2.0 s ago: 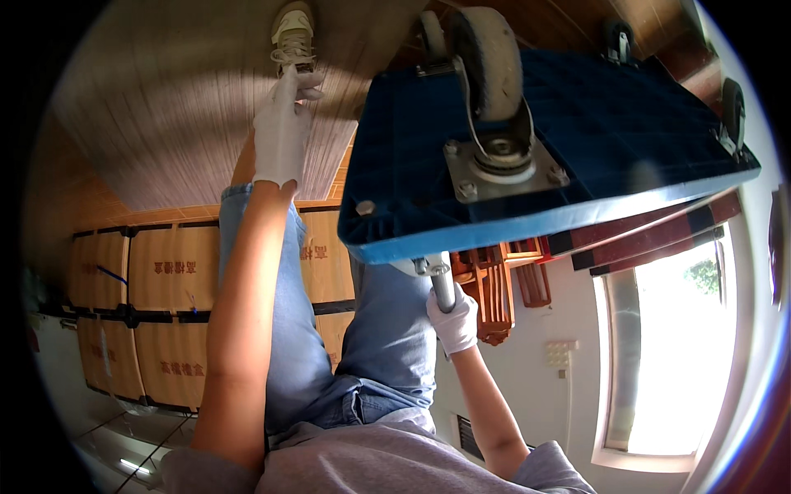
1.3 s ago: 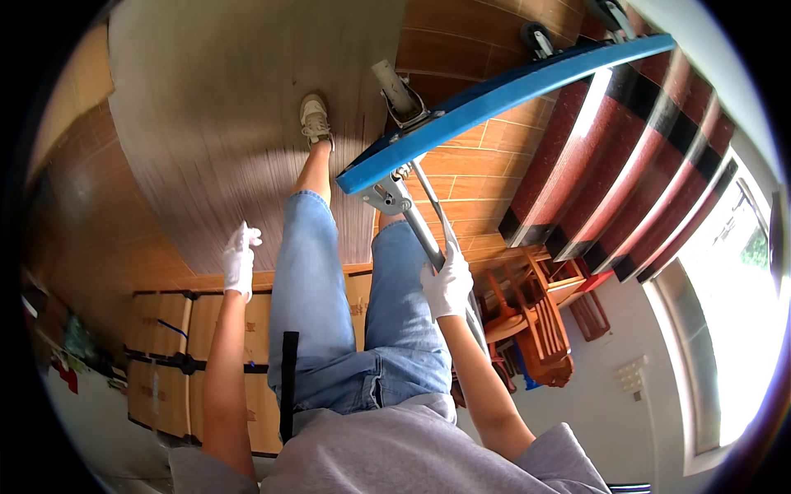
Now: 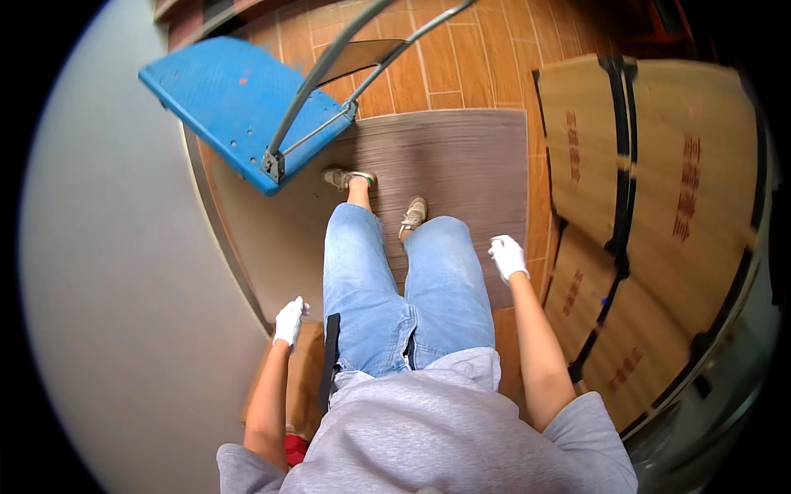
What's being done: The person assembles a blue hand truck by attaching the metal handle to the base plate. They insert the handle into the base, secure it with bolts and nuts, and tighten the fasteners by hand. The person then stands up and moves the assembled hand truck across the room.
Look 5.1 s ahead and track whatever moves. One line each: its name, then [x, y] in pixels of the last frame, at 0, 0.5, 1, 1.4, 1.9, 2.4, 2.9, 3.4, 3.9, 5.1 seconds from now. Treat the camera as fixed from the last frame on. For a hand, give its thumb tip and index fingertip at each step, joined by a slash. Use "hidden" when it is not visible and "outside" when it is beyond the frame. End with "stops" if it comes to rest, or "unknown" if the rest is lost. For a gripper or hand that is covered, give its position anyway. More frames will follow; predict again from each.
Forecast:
left hand: [301, 299]/[307, 310] [280, 284]/[283, 298] [297, 271]/[298, 285] [290, 281]/[293, 295] [290, 286]/[294, 297] [321, 259]/[325, 269] [403, 277]/[401, 291] [394, 241]/[390, 255] [405, 264]/[404, 266] [408, 258]/[406, 269]
right hand: [496, 241]/[492, 242] [463, 281]/[455, 282] [460, 281]/[452, 288] [455, 268]/[446, 281] [455, 268]/[449, 281] [451, 245]/[429, 236] [406, 235]/[405, 211] [434, 237]/[402, 221] [414, 245]/[394, 227] [429, 236]/[414, 220]

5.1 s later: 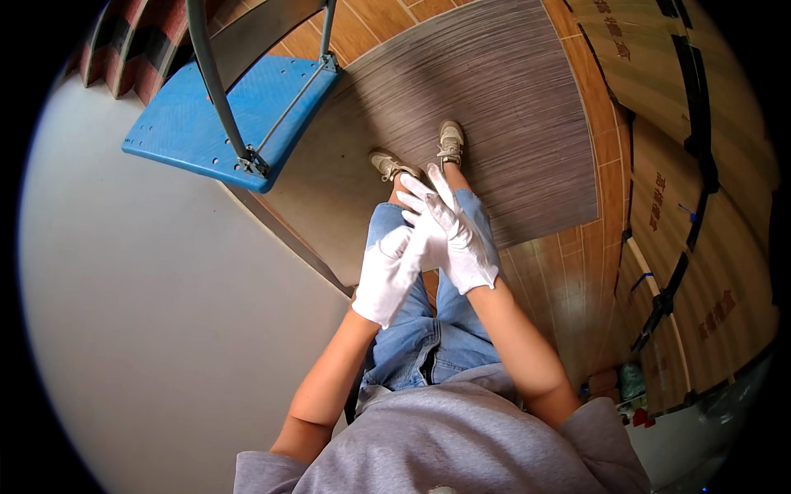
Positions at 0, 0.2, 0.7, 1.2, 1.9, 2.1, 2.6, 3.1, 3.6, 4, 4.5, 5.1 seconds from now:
blue hand truck: [230, 121] [230, 121] [230, 121] [230, 121] [230, 121] [230, 121] [242, 139] [267, 132] [270, 111] [260, 101] [260, 101] [266, 108]
left hand: [421, 236]/[426, 249] [378, 223]/[393, 237] [356, 244]/[374, 258] [278, 275]/[302, 283] [265, 294]/[274, 297] [259, 284]/[269, 286] [253, 249]/[260, 252] [251, 221]/[263, 217] [265, 185]/[279, 179] [263, 179]/[274, 171] [259, 178]/[271, 171] [255, 183]/[269, 175]
right hand: [441, 197]/[427, 171] [453, 191]/[429, 183] [449, 192]/[442, 187] [348, 210]/[353, 204] [256, 247]/[265, 238] [248, 218]/[258, 212] [222, 149]/[230, 148] [242, 169]/[252, 163] [258, 165]/[267, 156] [258, 163]/[269, 153] [257, 163]/[268, 155] [254, 168]/[265, 159]

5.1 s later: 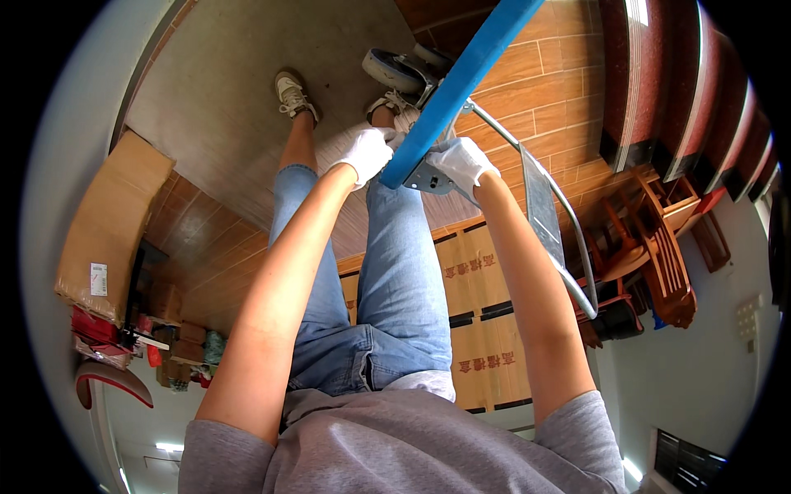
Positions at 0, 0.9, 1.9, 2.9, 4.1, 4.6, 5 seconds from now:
blue hand truck: [461, 84] [441, 84] [434, 82] [435, 87] [463, 82] [512, 67] [524, 58]
left hand: [404, 142]/[400, 142] [391, 138]/[389, 136] [389, 139]/[387, 141] [392, 143]/[393, 134] [386, 149]/[392, 144] [419, 157]/[417, 159] [426, 153]/[424, 164]
right hand: [430, 157]/[429, 157] [426, 158]/[423, 153] [425, 160]/[418, 156] [420, 159]/[417, 159] [428, 158]/[428, 164] [444, 167]/[449, 169] [449, 170]/[453, 170]

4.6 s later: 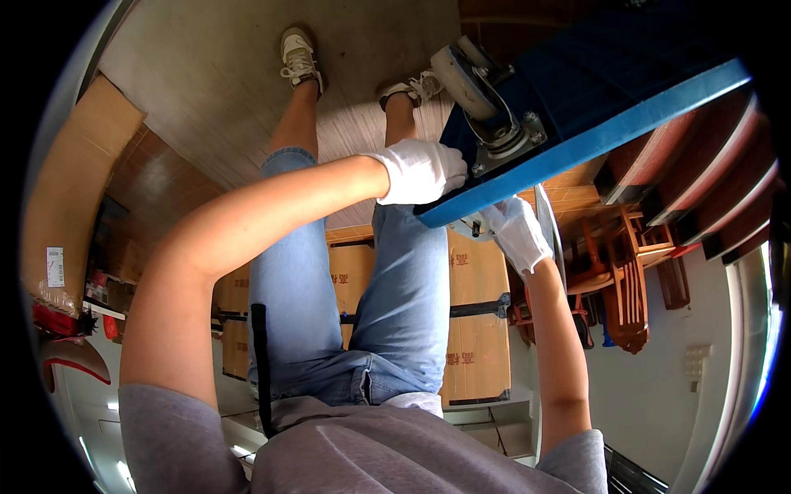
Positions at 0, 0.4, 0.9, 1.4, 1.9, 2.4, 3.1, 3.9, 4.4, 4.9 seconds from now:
blue hand truck: [581, 117] [595, 112] [587, 119] [561, 128] [509, 128] [495, 120] [489, 111] [504, 121] [490, 107] [495, 106]
left hand: [456, 186]/[448, 183] [459, 178]/[450, 185] [448, 177]/[450, 175] [442, 175]/[442, 173] [432, 167]/[432, 165] [431, 163]/[435, 155] [411, 155]/[420, 152] [436, 171]/[422, 184] [420, 167]/[415, 165] [395, 164]/[383, 176]
right hand: [479, 203]/[479, 202] [483, 206]/[482, 203] [479, 205]/[472, 190] [472, 199]/[469, 184] [468, 195]/[465, 195] [464, 190]/[459, 189] [457, 197]/[441, 184] [470, 213]/[473, 208] [468, 216]/[473, 213] [461, 216]/[471, 211]

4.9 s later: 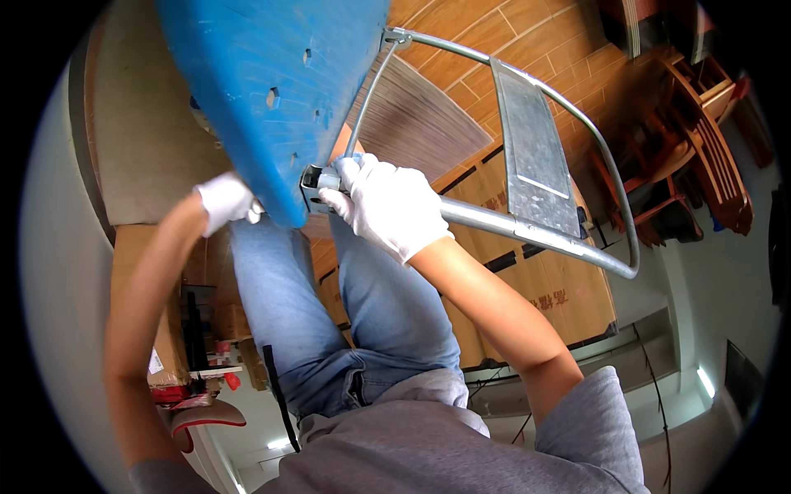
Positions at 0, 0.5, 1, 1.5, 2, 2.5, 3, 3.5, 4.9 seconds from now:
blue hand truck: [278, 74] [282, 76] [307, 75] [323, 54] outside outside outside [323, 25] outside
left hand: [272, 180]/[271, 196] [279, 176]/[287, 163] [282, 168]/[286, 158] [296, 167]/[305, 147] [297, 162]/[304, 147] [311, 149]/[317, 159] [307, 158]/[312, 152] [299, 148]/[309, 171] outside
right hand: [329, 195]/[357, 176] [332, 170]/[339, 162] [342, 165]/[348, 157] [332, 170]/[346, 167] [323, 165]/[338, 158] [337, 164]/[355, 167] [343, 167]/[354, 167] [340, 166]/[345, 160] outside

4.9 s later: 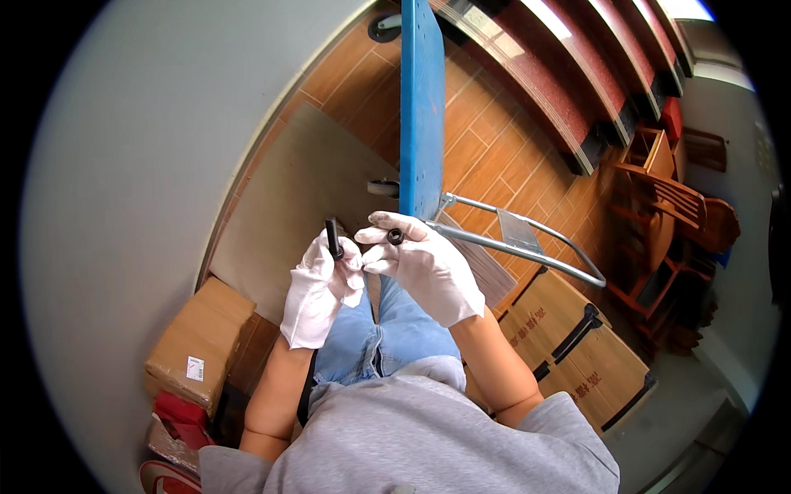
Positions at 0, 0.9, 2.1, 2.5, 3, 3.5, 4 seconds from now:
black bolt: [334, 238] [330, 284] [347, 335] [332, 306] hidden hidden hidden
black nut: [395, 236] [329, 303] [327, 311] [337, 300] hidden hidden hidden
left hand: [315, 240]/[348, 252] [181, 281]/[246, 292] [206, 265]/[228, 275] [216, 267]/[234, 278] [267, 297]/[284, 313] [481, 411]/[482, 412] [551, 338]/[538, 333]
right hand: [403, 242]/[372, 220] [345, 266]/[322, 279] [381, 285]/[316, 269] [364, 291]/[336, 277] [396, 337]/[394, 349] [478, 363]/[471, 373] [478, 366]/[478, 367]

